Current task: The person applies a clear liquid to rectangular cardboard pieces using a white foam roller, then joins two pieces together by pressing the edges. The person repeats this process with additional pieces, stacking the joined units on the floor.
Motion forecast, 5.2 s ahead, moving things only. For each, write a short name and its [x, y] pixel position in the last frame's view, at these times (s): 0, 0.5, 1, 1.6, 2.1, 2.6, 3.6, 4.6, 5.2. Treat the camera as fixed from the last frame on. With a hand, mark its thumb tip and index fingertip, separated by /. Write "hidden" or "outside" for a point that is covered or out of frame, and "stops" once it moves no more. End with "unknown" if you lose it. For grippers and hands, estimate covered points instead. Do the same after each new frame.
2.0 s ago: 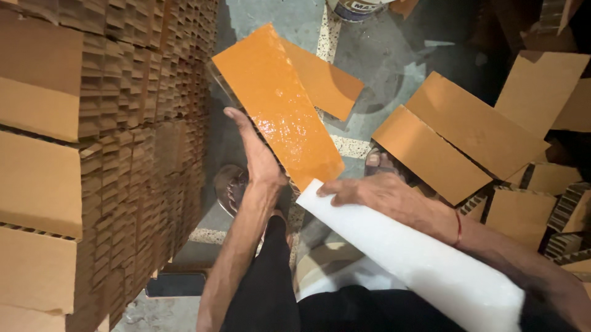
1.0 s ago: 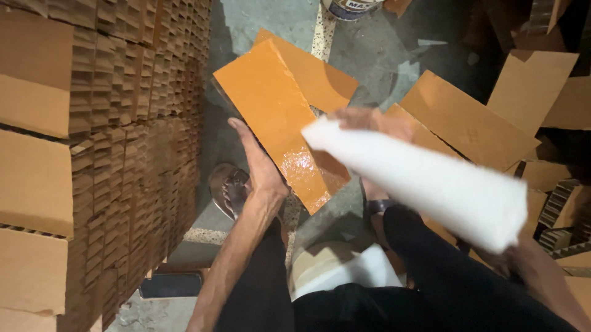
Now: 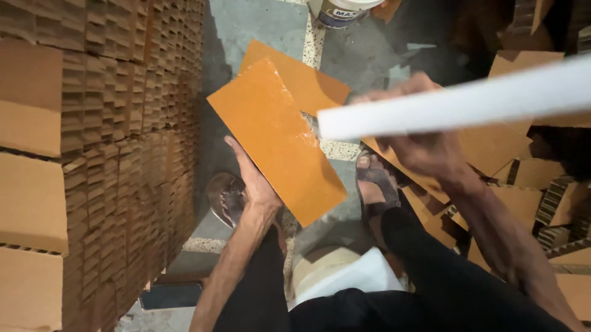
white foam strip: [457, 103] [444, 150] [524, 119] [573, 101] outside outside [501, 48] [456, 183] [505, 82]
rectangular honeycomb cardboard piece: [276, 141] [260, 145] [270, 149] [248, 131] stops
rectangular honeycomb cardboard piece: [406, 168] [406, 168] [406, 168] [406, 168] [420, 174] [373, 113] [323, 120] [327, 115] [323, 137]
left hand: [225, 140]/[273, 114] [223, 153]/[246, 132] [248, 159]/[260, 160] [398, 164]/[434, 148] [380, 171]/[389, 156] [353, 167]/[355, 147] [282, 126]/[322, 128] [287, 137]/[318, 135] [288, 142]/[316, 141]
right hand: [370, 129]/[373, 113] [394, 197]/[382, 177] [459, 124]/[476, 116] [473, 111]/[481, 106] outside outside [366, 66]/[377, 55] [367, 141]/[373, 116] [386, 95]/[394, 92]

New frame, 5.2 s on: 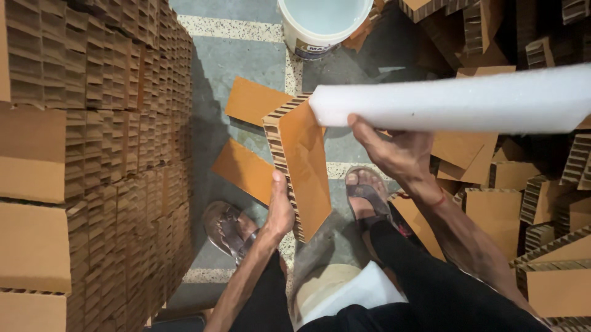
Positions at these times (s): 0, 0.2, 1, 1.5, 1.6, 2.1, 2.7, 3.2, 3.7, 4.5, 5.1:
white foam strip: [452, 103] [429, 150] [433, 113] [426, 193] [429, 155] [402, 220] [392, 213] [417, 119] [392, 217] [401, 199] [389, 212]
rectangular honeycomb cardboard piece: [299, 168] [292, 164] [293, 165] [289, 155] [288, 156] [287, 153] [278, 147] [289, 158] [273, 150] [267, 152] [265, 152]
left hand: [276, 172]/[303, 167] [268, 171]/[296, 162] [263, 165]/[306, 160] [255, 159]/[301, 153] [255, 159]/[302, 152] [256, 156]/[296, 148] [248, 156]/[289, 146] [255, 159]/[293, 150] [242, 159]/[281, 145] [235, 164]/[268, 148] [233, 164]/[262, 146]
right hand: [354, 123]/[361, 120] [346, 167]/[351, 150] [332, 130]/[337, 115] [371, 223]/[347, 204] [363, 185]/[344, 166] [343, 229]/[331, 210] [336, 216]/[322, 190] [349, 158]/[339, 135] [339, 217]/[330, 204] [355, 209]/[335, 194] [353, 218]/[336, 200]

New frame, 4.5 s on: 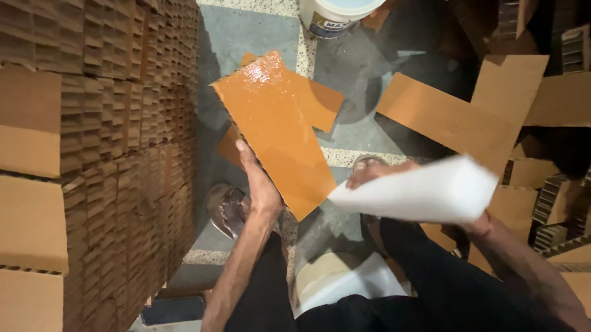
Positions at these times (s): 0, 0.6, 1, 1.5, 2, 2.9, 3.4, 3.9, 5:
white foam strip: [416, 192] [401, 204] [420, 153] [453, 153] [428, 182] [419, 193] [499, 123] [529, 122] [452, 75]
rectangular honeycomb cardboard piece: [274, 135] [271, 134] [269, 128] [239, 122] [236, 124] [236, 117] [329, 169] [331, 209] [329, 225]
left hand: [240, 146]/[274, 130] [237, 146]/[269, 129] [234, 142]/[270, 125] [215, 148]/[236, 118] [229, 148]/[224, 122] [265, 163]/[207, 142] [304, 153]/[326, 173] [314, 191]/[306, 206] [363, 190]/[368, 195]
right hand: [366, 200]/[345, 182] [362, 208]/[345, 189] [350, 161]/[345, 135] [361, 184]/[359, 158] [357, 186]/[350, 168] [345, 201]/[342, 182] [444, 133]/[448, 139] [469, 122]/[479, 117] [430, 116]/[439, 113]

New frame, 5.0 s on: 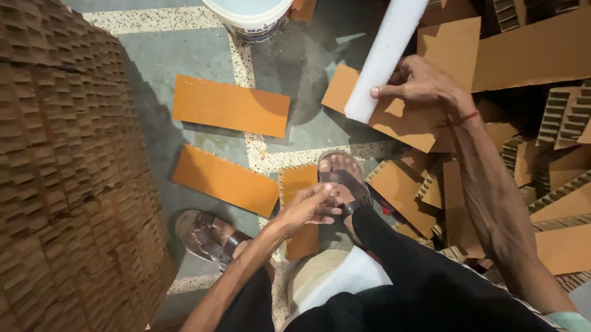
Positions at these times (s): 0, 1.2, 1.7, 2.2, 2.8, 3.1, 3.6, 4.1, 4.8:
white foam strip: [388, 51] hidden hidden [284, 16] [374, 81] [378, 68] [367, 155] [374, 160] [377, 156]
rectangular honeycomb cardboard piece: [388, 113] [231, 158] [239, 161] [244, 162] [261, 159] [266, 163] [269, 158] [274, 166] [259, 163]
left hand: [327, 185]/[336, 187] [218, 174]/[257, 151] [202, 173]/[259, 154] [203, 175]/[261, 151] [232, 174]/[276, 161] [238, 174]/[276, 163] [240, 175]/[277, 165] [242, 177]/[279, 165] [231, 176]/[272, 166]

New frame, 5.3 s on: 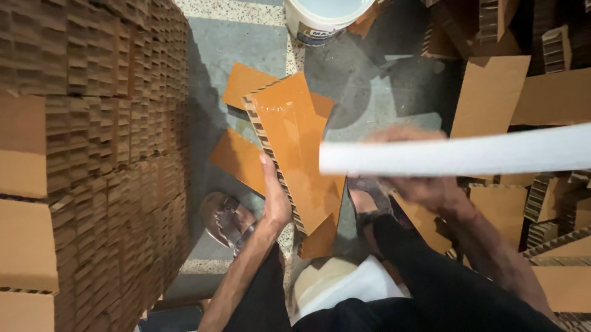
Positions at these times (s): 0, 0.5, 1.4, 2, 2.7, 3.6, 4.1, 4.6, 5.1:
white foam strip: [457, 156] [427, 122] [402, 137] [430, 162] [426, 205] [413, 279] [480, 8] outside outside
rectangular honeycomb cardboard piece: [293, 153] [300, 160] [295, 152] [285, 148] [281, 137] [275, 138] [279, 146] [289, 154] [288, 154]
left hand: [262, 157]/[306, 150] [268, 160]/[309, 152] [261, 152]/[309, 146] [252, 150]/[298, 140] [247, 144]/[291, 134] [240, 148]/[280, 134] [241, 148]/[296, 135] [254, 152]/[291, 141] [250, 156]/[294, 147]
right hand: [370, 170]/[362, 160] [337, 149]/[328, 132] [324, 164]/[311, 141] [352, 195]/[331, 176] [356, 226]/[341, 204] [359, 228]/[339, 219] [398, 42]/[403, 35] outside outside

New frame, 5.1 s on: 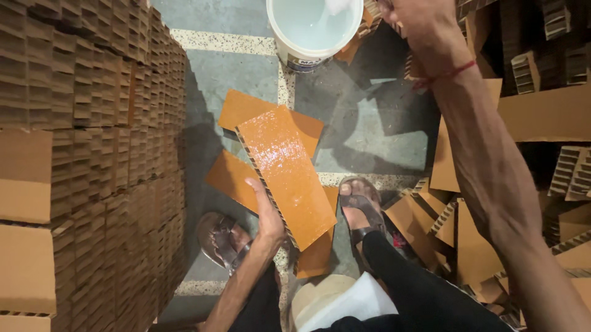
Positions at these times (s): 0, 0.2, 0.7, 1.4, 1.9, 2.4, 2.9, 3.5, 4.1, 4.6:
white foam strip: [338, 6] [344, 21] [379, 70] [408, 73] [393, 186] [409, 150] [382, 225] [376, 213] [400, 145] [447, 182]
rectangular honeycomb cardboard piece: [285, 177] [286, 177] [288, 181] [286, 180] [276, 172] [271, 172] [263, 168] [262, 165] [266, 166] [281, 158]
left hand: [249, 181]/[291, 170] [249, 183]/[291, 170] [250, 183]/[290, 175] [249, 182]/[292, 171] [243, 179]/[286, 172] [237, 179]/[278, 163] [232, 180]/[269, 161] [235, 176]/[278, 162] [237, 177]/[275, 160] [250, 165]/[282, 148]
right hand: outside [367, 7]/[371, 14] [324, 135]/[318, 116] [321, 111]/[303, 96] [351, 215]/[329, 188] [335, 177]/[320, 158] [339, 233]/[319, 219] [324, 218]/[304, 198] [337, 175]/[315, 144] [387, 216]/[375, 206]

